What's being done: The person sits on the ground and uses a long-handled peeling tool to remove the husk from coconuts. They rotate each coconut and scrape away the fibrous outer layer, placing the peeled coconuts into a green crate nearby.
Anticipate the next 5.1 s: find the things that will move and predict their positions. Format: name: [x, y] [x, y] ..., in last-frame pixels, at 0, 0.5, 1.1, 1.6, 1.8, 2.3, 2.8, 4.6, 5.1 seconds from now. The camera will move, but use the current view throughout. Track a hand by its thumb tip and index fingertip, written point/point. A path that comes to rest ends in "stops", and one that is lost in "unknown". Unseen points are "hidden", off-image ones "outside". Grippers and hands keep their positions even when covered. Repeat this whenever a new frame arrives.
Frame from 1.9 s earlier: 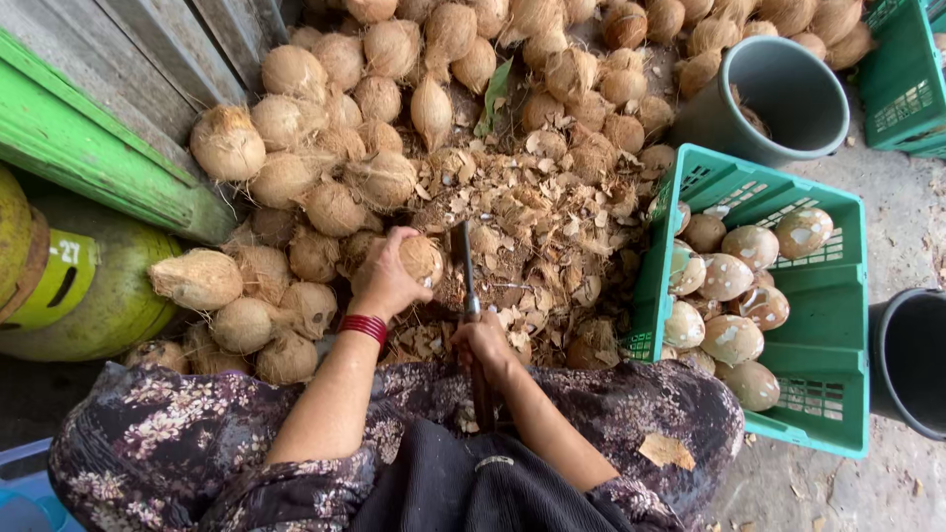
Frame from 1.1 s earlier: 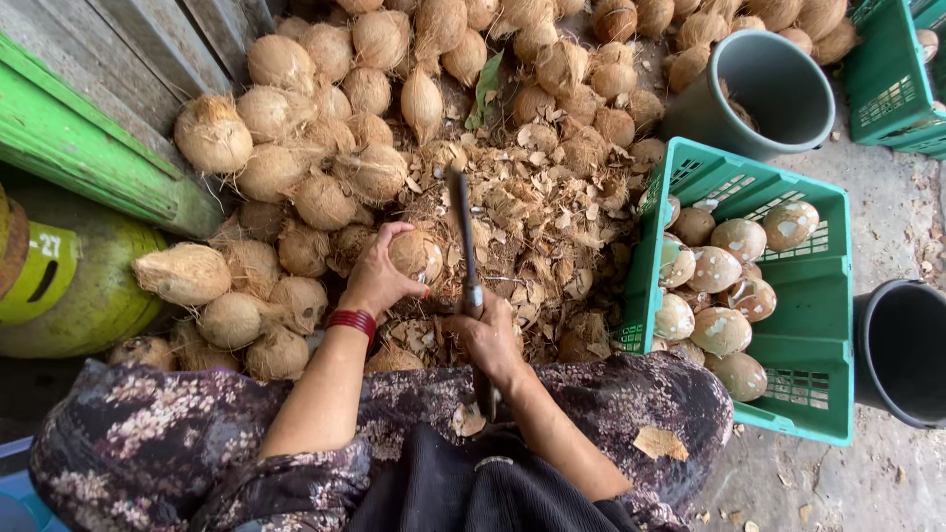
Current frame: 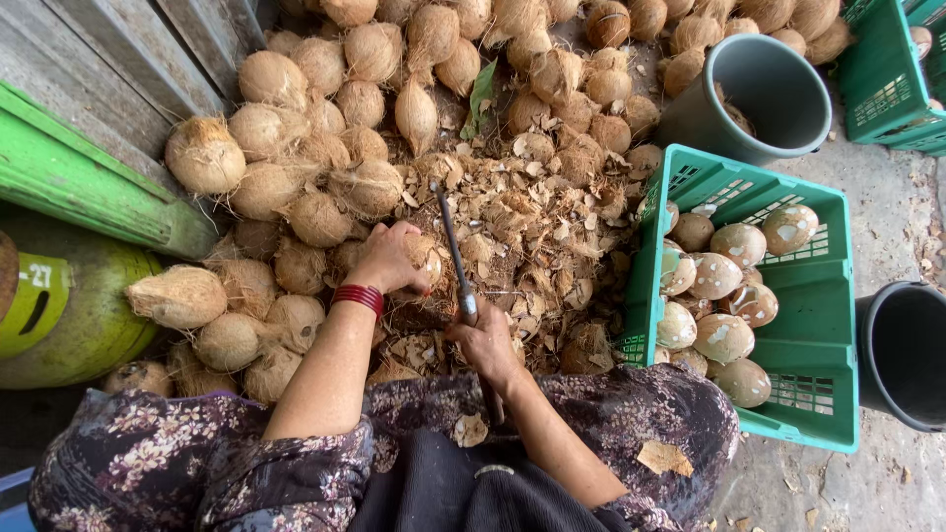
wooden-handled chopping blade: [467, 300] [453, 317] [470, 313] [460, 314] [469, 304] [473, 308] [441, 329] [450, 331] [465, 305]
partly shelled brown coconut: [418, 259] [409, 269] [419, 276] [411, 278] [416, 264] [375, 273] [379, 287] hidden outside
left hand: [427, 290]/[416, 232] [422, 303]/[403, 237] [428, 304]/[420, 247] [425, 301]/[416, 245] [430, 304]/[416, 247] [400, 301]/[358, 251] [406, 313]/[373, 262] [7, 450]/outside [309, 252]/[307, 191]
right hand: [459, 330]/[463, 326] [443, 342]/[443, 337] [455, 342]/[460, 336] [450, 339]/[452, 338] [450, 334]/[454, 331] [455, 339]/[462, 337] [452, 349]/[442, 348] [441, 360]/[445, 354] [456, 335]/[455, 334]

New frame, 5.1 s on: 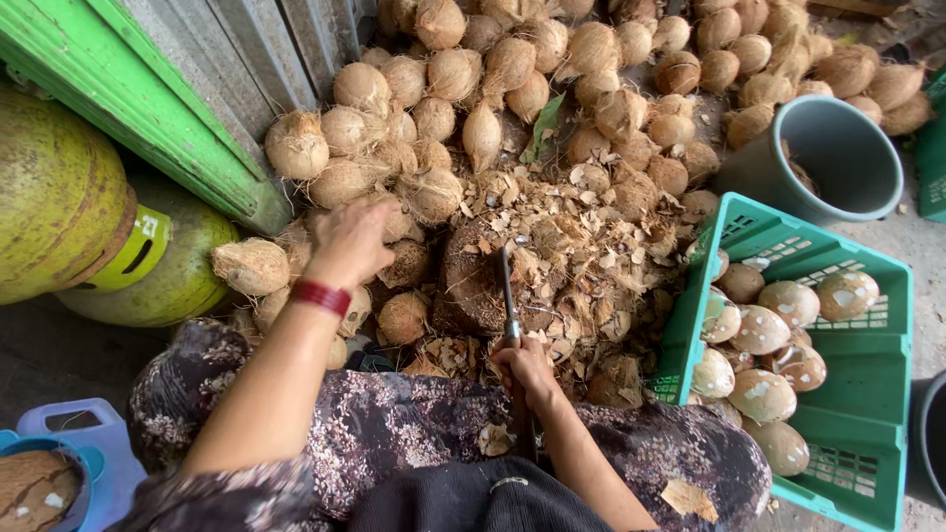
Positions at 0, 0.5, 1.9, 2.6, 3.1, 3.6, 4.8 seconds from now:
round fibrous tan coconut: [402, 318] [403, 316] [397, 266] [472, 283] [459, 276] stops
left hand: [385, 257]/[392, 203] [424, 318]/[429, 297] [424, 292]/[386, 248] [480, 320]/[453, 241] [465, 309]/[444, 245] [473, 304]/[448, 241] [464, 305]/[446, 243]
right hand: [500, 357]/[499, 356] [509, 351]/[512, 342] [511, 351]/[510, 337] [499, 357]/[505, 351] [501, 336]/[504, 338] [494, 356]/[494, 349] [485, 351]/[493, 351]

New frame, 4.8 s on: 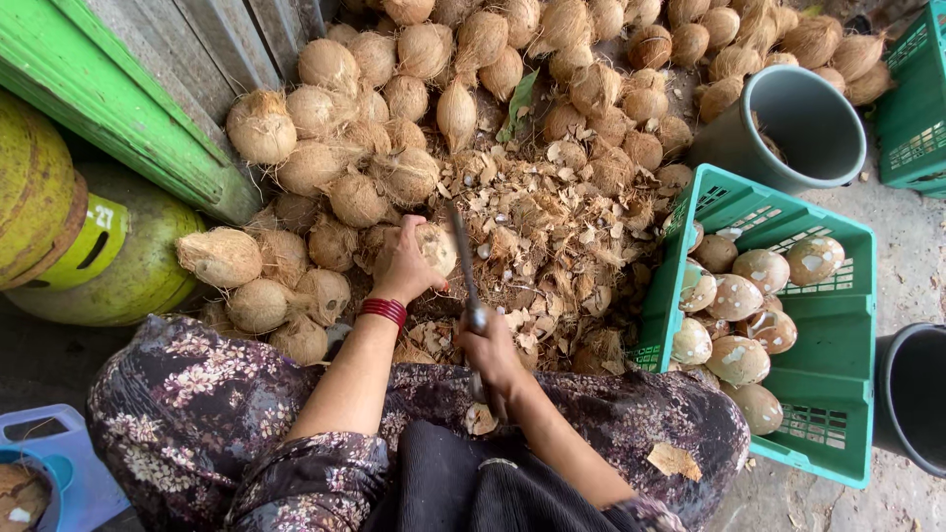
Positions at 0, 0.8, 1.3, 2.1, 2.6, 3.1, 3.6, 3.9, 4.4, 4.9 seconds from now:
wooden-handled chopping blade: [476, 313] [507, 312] [496, 302] [501, 309] [510, 303] [486, 312] [486, 307] [486, 311] [511, 299] [498, 304]
left hand: [439, 288]/[417, 225] [432, 284]/[431, 229] [441, 287]/[431, 226] [446, 295]/[422, 226] [449, 290]/[430, 221] [456, 269]/[446, 227] [457, 264]/[446, 227] [456, 266]/[447, 228] [412, 233]/[395, 235] [443, 289]/[409, 229]
right hand: [462, 331]/[470, 330] [482, 343]/[490, 340] [474, 331]/[485, 336] [475, 334]/[482, 332] [487, 323]/[492, 316] [479, 340]/[482, 334] [481, 336]/[482, 331] [481, 336]/[483, 332] [499, 318]/[495, 315] [484, 326]/[489, 328]

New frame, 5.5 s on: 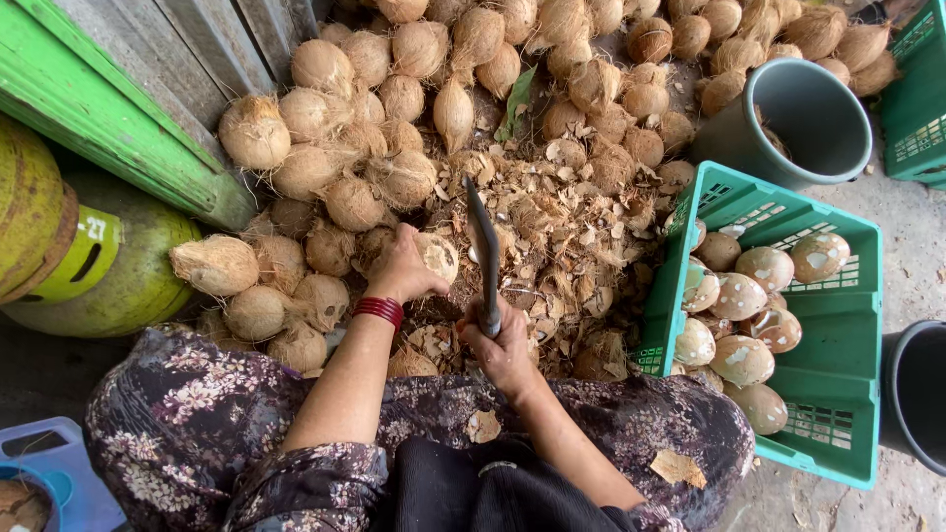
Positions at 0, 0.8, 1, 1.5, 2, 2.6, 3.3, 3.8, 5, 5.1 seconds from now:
wooden-handled chopping blade: [489, 310] [486, 310] [485, 311] [485, 322] [483, 316] [476, 318] [489, 325] [477, 320] [483, 350] [496, 346]
round fibrous tan coconut: [432, 262] [424, 267] [424, 270] [435, 261] [446, 256] [432, 262] [434, 266] [431, 267] [379, 255] [361, 242]
left hand: [445, 295]/[418, 243] [442, 293]/[409, 234] [439, 291]/[407, 240] [442, 304]/[428, 231] [462, 288]/[442, 236] [439, 295]/[427, 240] [441, 298]/[423, 241] [439, 300]/[417, 244] [409, 267]/[345, 247] [385, 249]/[325, 235]
right hand: [473, 336]/[475, 339] [472, 333]/[476, 327] [464, 330]/[468, 326] [469, 350]/[476, 342] [469, 341]/[464, 331] [473, 345]/[470, 338] [472, 339]/[476, 336] [463, 341]/[470, 337] [469, 380]/[468, 374] [478, 371]/[477, 367]

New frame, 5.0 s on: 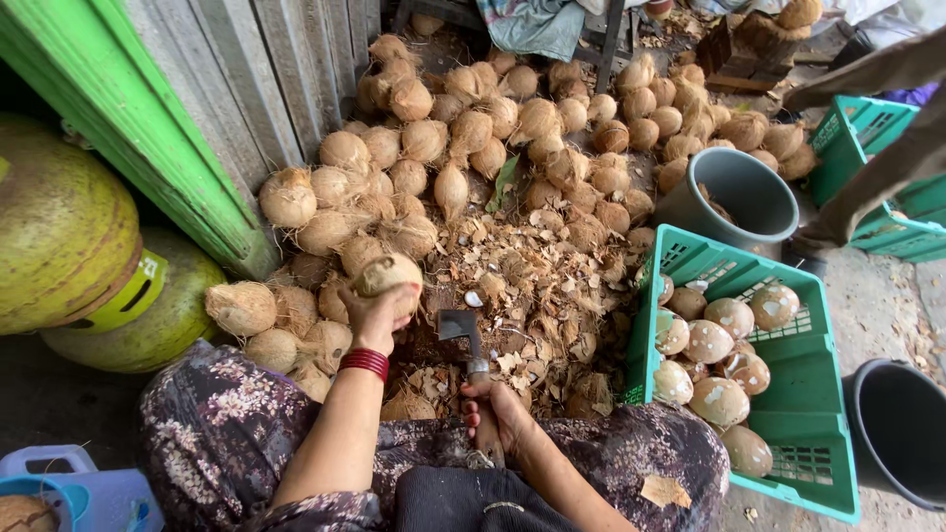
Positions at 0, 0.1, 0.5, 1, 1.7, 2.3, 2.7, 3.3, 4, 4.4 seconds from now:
wooden-handled chopping blade: [477, 366] [488, 362] [516, 340] [489, 330] [520, 315] [491, 334] [479, 333] [464, 333] [483, 325] [478, 330]
round fibrous tan coconut: [389, 281] [376, 266] [319, 253] [391, 270] [426, 296] stops
left hand: [414, 288]/[359, 276] [397, 269]/[345, 263] [336, 248]/[302, 248] [423, 280]/[359, 267] [440, 327]/[407, 271] [446, 324]/[417, 274] [446, 323]/[428, 262] [441, 322]/[423, 268] stops
right hand: [466, 393]/[464, 390] [473, 385]/[473, 382] [502, 341]/[497, 330] [473, 376]/[478, 351] [499, 349]/[503, 344] [474, 357]/[476, 351] [460, 358]/[461, 352] [458, 353]/[457, 352] [469, 343]/[469, 347] [468, 349]/[469, 353]

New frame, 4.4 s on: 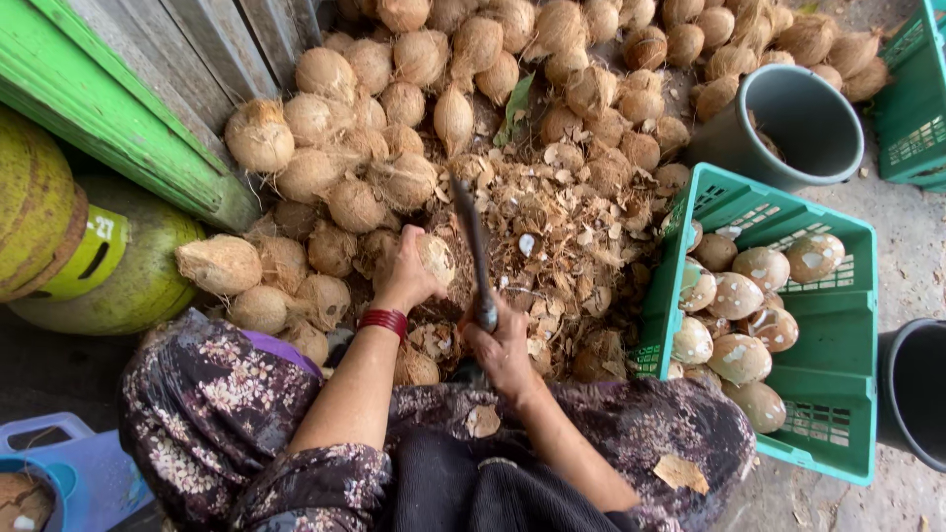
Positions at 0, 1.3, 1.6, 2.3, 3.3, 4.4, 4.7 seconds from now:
wooden-handled chopping blade: [486, 307] [488, 320] [473, 311] [494, 316] [483, 316] [510, 323] [509, 328]
left hand: [444, 294]/[419, 233] [451, 297]/[427, 239] [439, 295]/[415, 236] [449, 299]/[425, 233] [462, 300]/[446, 241] [452, 301]/[400, 243] [455, 307]/[407, 252]
right hand: [475, 328]/[475, 333] [470, 327]/[473, 326] [467, 335]/[468, 334] [479, 344]/[481, 340] [473, 343]/[477, 340] [488, 347]/[490, 344] [487, 344]/[488, 344]

